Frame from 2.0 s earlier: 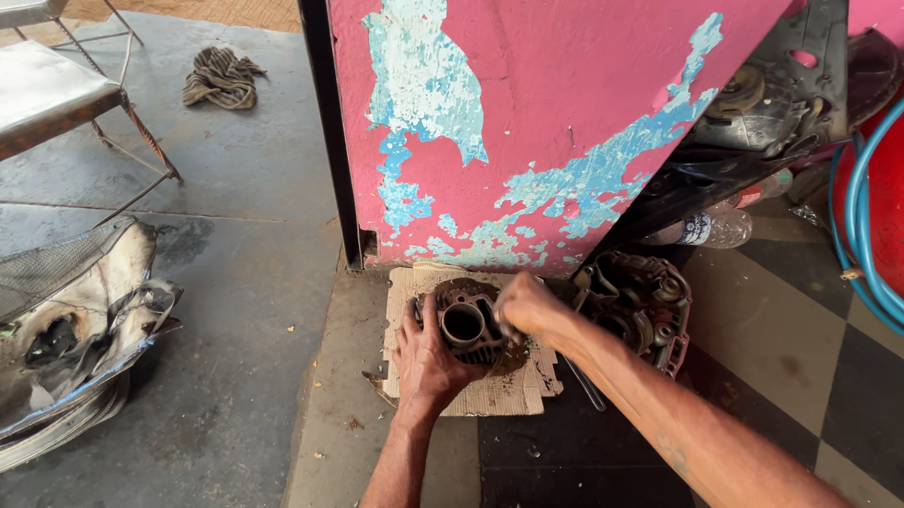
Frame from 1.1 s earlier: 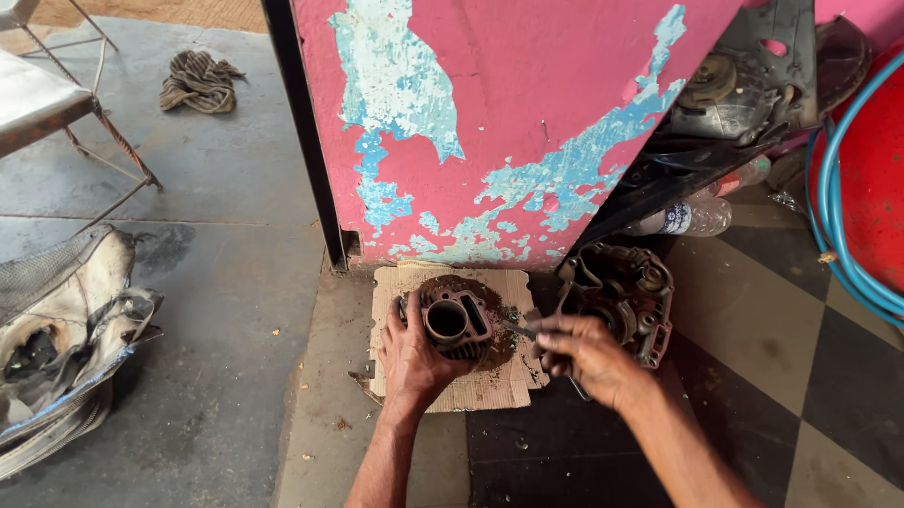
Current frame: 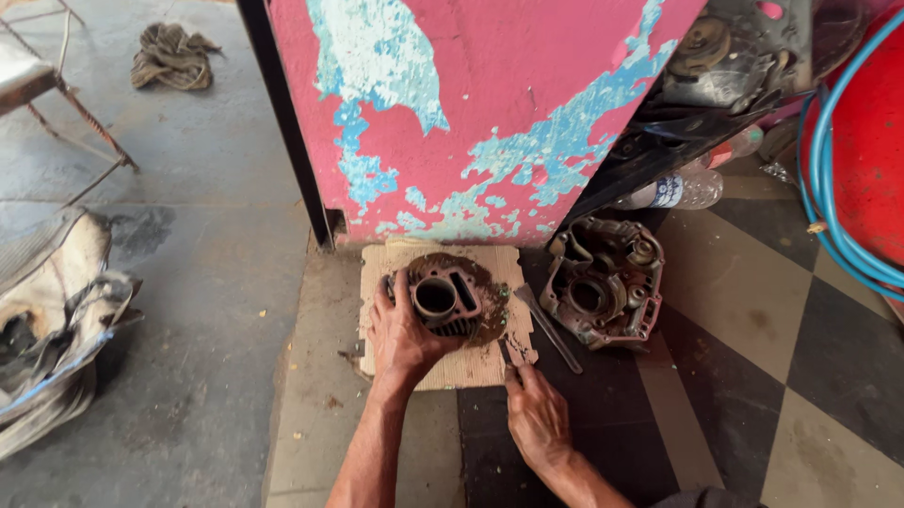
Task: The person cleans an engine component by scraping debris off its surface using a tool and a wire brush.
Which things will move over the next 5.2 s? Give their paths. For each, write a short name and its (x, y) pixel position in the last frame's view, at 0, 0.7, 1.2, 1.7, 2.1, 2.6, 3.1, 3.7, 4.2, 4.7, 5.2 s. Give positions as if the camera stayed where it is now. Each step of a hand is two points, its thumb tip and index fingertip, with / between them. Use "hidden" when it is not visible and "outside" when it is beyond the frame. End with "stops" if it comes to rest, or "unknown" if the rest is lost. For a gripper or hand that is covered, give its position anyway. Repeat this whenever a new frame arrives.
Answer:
finned engine cylinder block: (444, 301) (445, 304) (442, 306) (442, 303) (438, 305) (440, 303) (439, 313) (439, 309) (432, 316) (421, 318) (426, 311)
short dark scraping blade: (507, 354) (518, 325) (525, 332) (525, 331) hidden hidden hidden hidden hidden hidden hidden
left hand: (465, 339)/(399, 270) (468, 343)/(401, 270) (464, 346)/(400, 269) (466, 345)/(403, 272) (467, 343)/(399, 271) (461, 342)/(396, 272) (459, 352)/(396, 274) (442, 324)/(398, 277) (446, 362)/(398, 275) (397, 285)/(368, 278) (400, 277)/(377, 272)
right hand: (520, 387)/(514, 369) (535, 343)/(530, 340) (534, 352)/(533, 358) (522, 368)/(527, 370) (465, 321)/(469, 296) (525, 356)/(523, 359) (475, 380)/(480, 364) (435, 309)/(451, 280) (490, 343)/(504, 309) (539, 348)/(541, 333) (513, 349)/(523, 336)

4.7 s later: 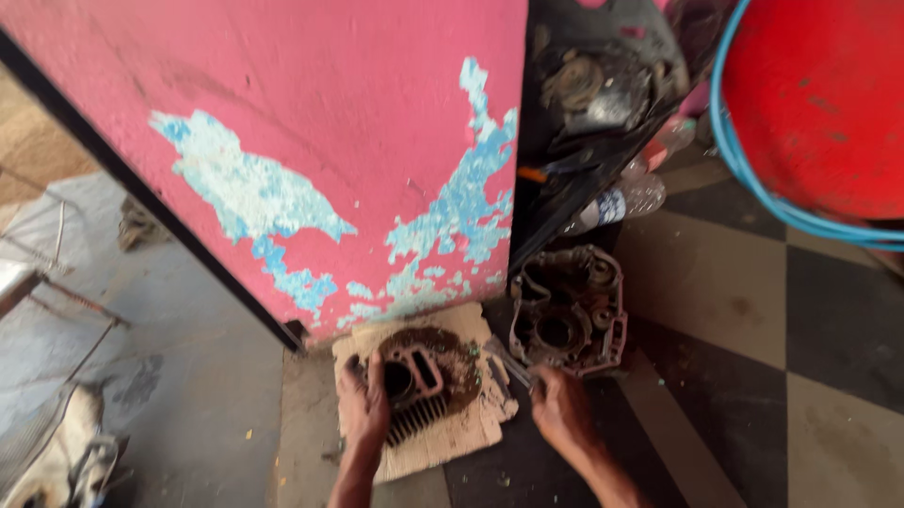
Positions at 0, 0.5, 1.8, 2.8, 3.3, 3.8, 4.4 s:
short dark scraping blade: hidden hidden hidden (519, 395) (479, 317) stops
long flat steel scraper: (517, 368) (517, 368) (517, 368) (517, 368) (517, 368) (517, 376) (451, 388)
right hand: (534, 386)/(534, 370) (506, 394)/(514, 378) (550, 400)/(541, 389) (541, 397)/(537, 396) (509, 358)/(508, 338) (543, 400)/(554, 385) (505, 405)/(500, 379)

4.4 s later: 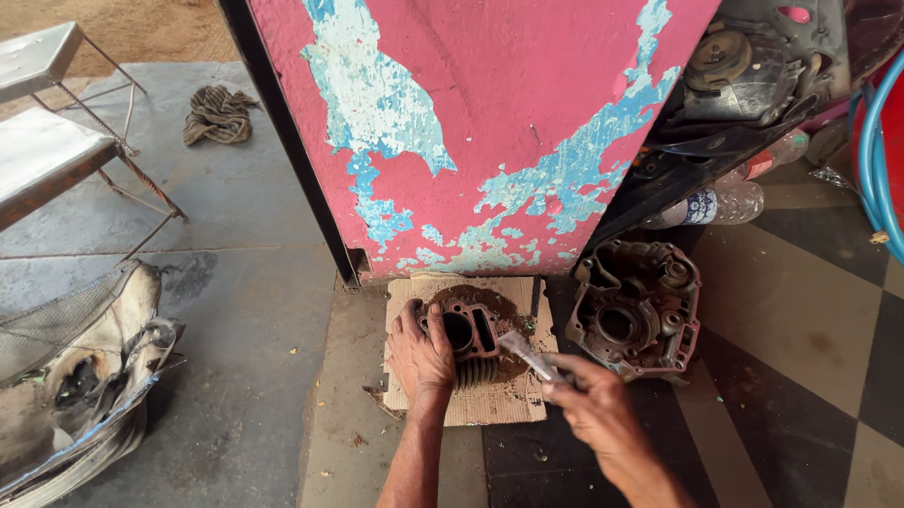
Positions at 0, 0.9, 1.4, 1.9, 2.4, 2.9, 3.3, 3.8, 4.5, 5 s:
short dark scraping blade: (537, 295) (537, 295) (533, 288) (531, 311) (527, 353) (496, 354) (492, 351) (494, 335) (489, 336) (486, 336)
long flat steel scraper: (538, 363) (570, 384) (578, 400) stops
right hand: (551, 392)/(547, 365) (578, 381)/(585, 364) (532, 301)/(542, 289) (534, 314)/(534, 315) (542, 368)/(526, 346) (510, 364)/(507, 343) (513, 371)/(504, 349) (511, 361)/(504, 341) (514, 364)/(500, 340) (509, 361)/(495, 338)

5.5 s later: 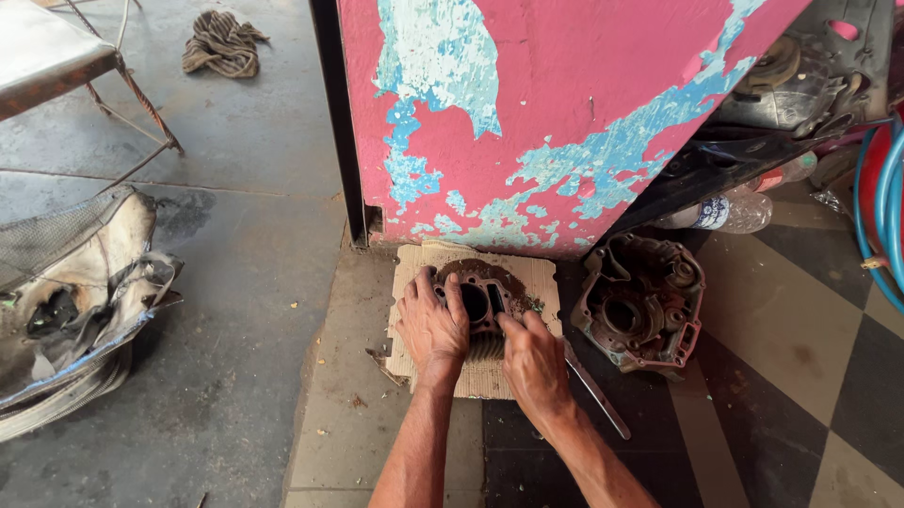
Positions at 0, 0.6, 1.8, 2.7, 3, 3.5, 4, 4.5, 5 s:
short dark scraping blade: (506, 310) hidden hidden (503, 313) (509, 328) (519, 350) (528, 371) stops
long flat steel scraper: (593, 388) (593, 388) (593, 388) (593, 388) (593, 388) (593, 388) (593, 388) (585, 379) (577, 372)
right hand: (517, 339)/(505, 317) (516, 337)/(504, 316) (514, 338)/(506, 317) (510, 341)/(502, 317) (507, 342)/(501, 320) (509, 334)/(503, 312) (543, 374)/(531, 359) (562, 363)/(555, 344) (575, 402)/(584, 392)

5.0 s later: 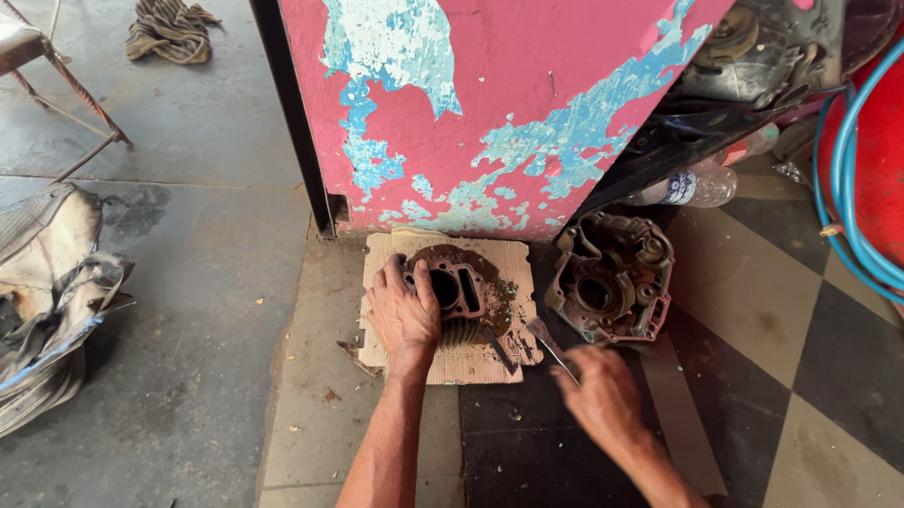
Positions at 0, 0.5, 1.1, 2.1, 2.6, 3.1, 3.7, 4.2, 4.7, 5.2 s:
long flat steel scraper: (557, 354) (569, 348) (512, 334) (512, 313) (512, 315) (511, 317) (514, 310) (512, 303) (514, 298) (513, 294)
right hand: (555, 383)/(564, 373) (570, 367)/(574, 349) (517, 351)/(511, 324) (516, 318)/(502, 296) (516, 322)/(501, 297) (517, 323)/(500, 297) (523, 314)/(506, 294) (518, 308)/(503, 289) (526, 303)/(512, 290) (527, 302)/(510, 287)

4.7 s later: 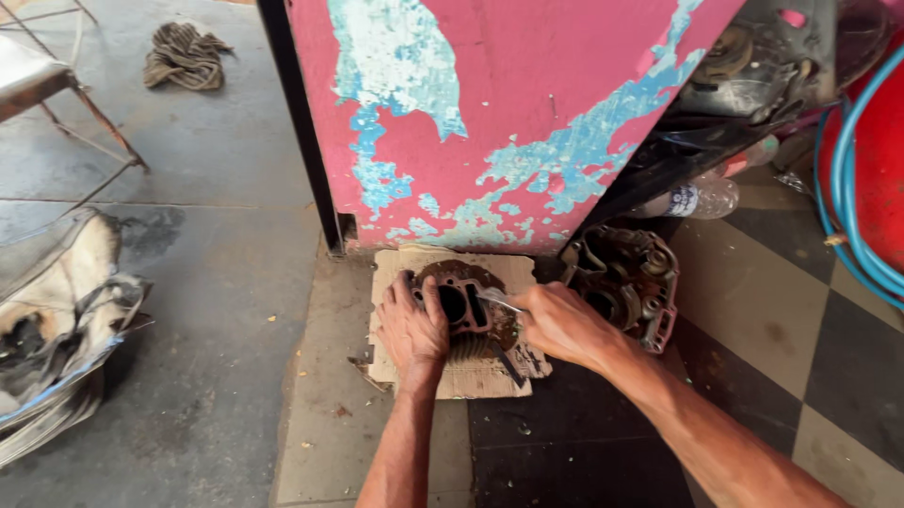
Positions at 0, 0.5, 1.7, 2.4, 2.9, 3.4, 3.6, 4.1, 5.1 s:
right hand: (531, 315)/(518, 302) (533, 313)/(515, 299) (543, 317)/(522, 306) (537, 317)/(512, 300) (542, 317)/(514, 299) (536, 324)/(515, 308) (535, 322)/(513, 306) (537, 321)/(523, 315) (515, 323)/(505, 305)

